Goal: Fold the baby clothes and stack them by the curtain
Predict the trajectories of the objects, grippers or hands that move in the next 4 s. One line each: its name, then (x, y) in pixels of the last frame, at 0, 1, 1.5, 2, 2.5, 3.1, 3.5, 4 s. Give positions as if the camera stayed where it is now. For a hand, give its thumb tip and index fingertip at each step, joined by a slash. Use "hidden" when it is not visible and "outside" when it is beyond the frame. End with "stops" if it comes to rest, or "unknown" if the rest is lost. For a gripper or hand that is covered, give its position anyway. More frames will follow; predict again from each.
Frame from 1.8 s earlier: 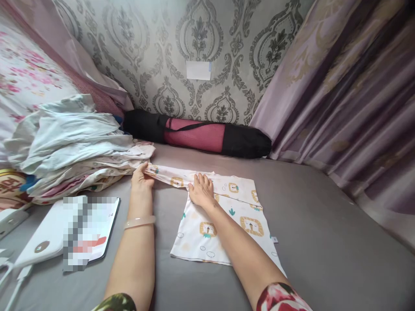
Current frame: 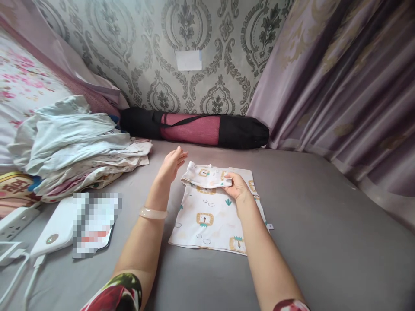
left hand: (181, 146)/(184, 150) (197, 176)/(201, 169) (200, 173)/(200, 168) (210, 174)/(214, 168) (210, 177)/(208, 169) (210, 177)/(206, 168) (218, 172)/(215, 163) (217, 175)/(213, 166)
right hand: (224, 176)/(224, 169) (239, 177)/(243, 166) (242, 184)/(242, 171) (214, 179)/(217, 168) (220, 179)/(225, 170) (236, 182)/(239, 172) (223, 176)/(223, 166) (223, 178)/(224, 168)

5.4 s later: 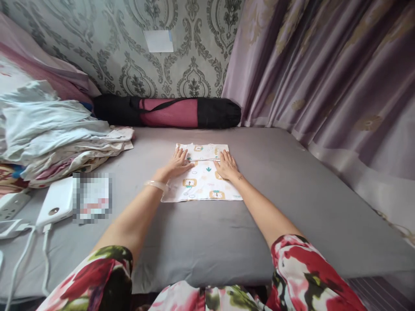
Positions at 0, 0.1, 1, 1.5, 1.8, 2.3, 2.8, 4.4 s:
white baby shirt with lion print: (202, 173) (203, 172) (203, 173) (202, 166) (204, 163) (203, 157) stops
left hand: (193, 162)/(186, 150) (188, 169)/(184, 157) (169, 197)/(172, 198) (170, 178)/(171, 180) (173, 156)/(171, 163) (174, 147)/(176, 151) (176, 144)/(176, 147) (178, 146)/(173, 142)
right hand: (216, 161)/(221, 152) (218, 169)/(221, 159) (246, 198)/(234, 198) (240, 183)/(238, 188) (238, 161)/(236, 164) (233, 149)/(232, 149) (231, 145)/(231, 147) unknown

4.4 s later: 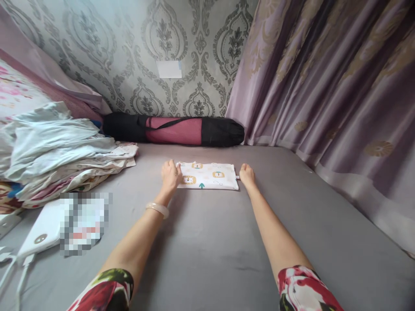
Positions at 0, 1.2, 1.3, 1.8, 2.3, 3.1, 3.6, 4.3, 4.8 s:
left hand: (180, 165)/(176, 161) (195, 171)/(188, 165) (193, 171)/(185, 165) (187, 170)/(181, 165) (189, 170)/(184, 164) (193, 171)/(186, 165) (199, 172)/(194, 165) (203, 174)/(202, 167) (186, 161)/(186, 158)

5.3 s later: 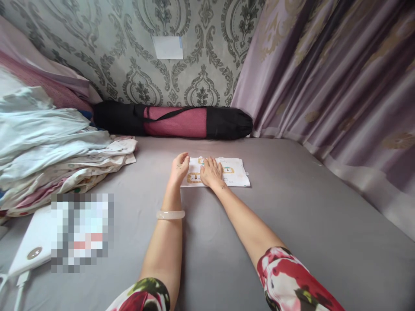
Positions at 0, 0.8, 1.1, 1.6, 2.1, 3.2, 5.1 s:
left hand: (188, 157)/(189, 153) (181, 156)/(182, 153) (176, 156)/(178, 154) (175, 156)/(177, 154) (200, 169)/(205, 162) (202, 166)/(201, 160) unknown
right hand: (202, 166)/(204, 159) (189, 167)/(192, 159) (184, 167)/(187, 159) (180, 167)/(182, 160) (205, 169)/(204, 161) (217, 166)/(219, 159) (233, 161)/(231, 159)

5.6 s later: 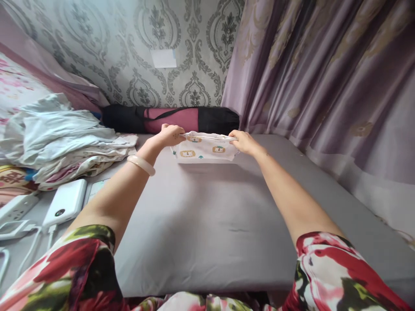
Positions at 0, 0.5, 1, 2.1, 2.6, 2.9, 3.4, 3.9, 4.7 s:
white baby shirt with lion print: (204, 148) (204, 178) (204, 183) stops
left hand: (185, 139)/(184, 140) (178, 185)/(186, 184) unknown
right hand: (231, 143)/(228, 140) (238, 184)/(229, 182) (232, 188)/(222, 187) (206, 179)/(205, 169) (207, 178)/(207, 169) unknown

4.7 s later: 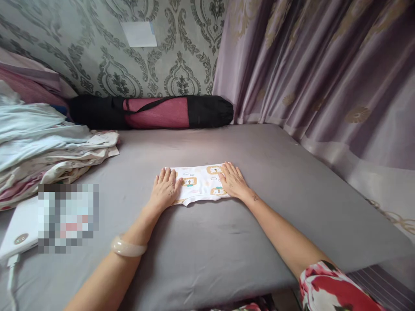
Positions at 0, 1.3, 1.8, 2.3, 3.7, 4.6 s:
left hand: (179, 181)/(174, 173) (159, 172)/(160, 164) (153, 177)/(150, 163) (150, 178)/(146, 165) (194, 180)/(195, 172) (192, 178)/(186, 170)
right hand: (221, 175)/(223, 166) (203, 177)/(206, 168) (182, 181)/(187, 170) (158, 183)/(164, 169) (199, 180)/(196, 170) (211, 174)/(218, 166)

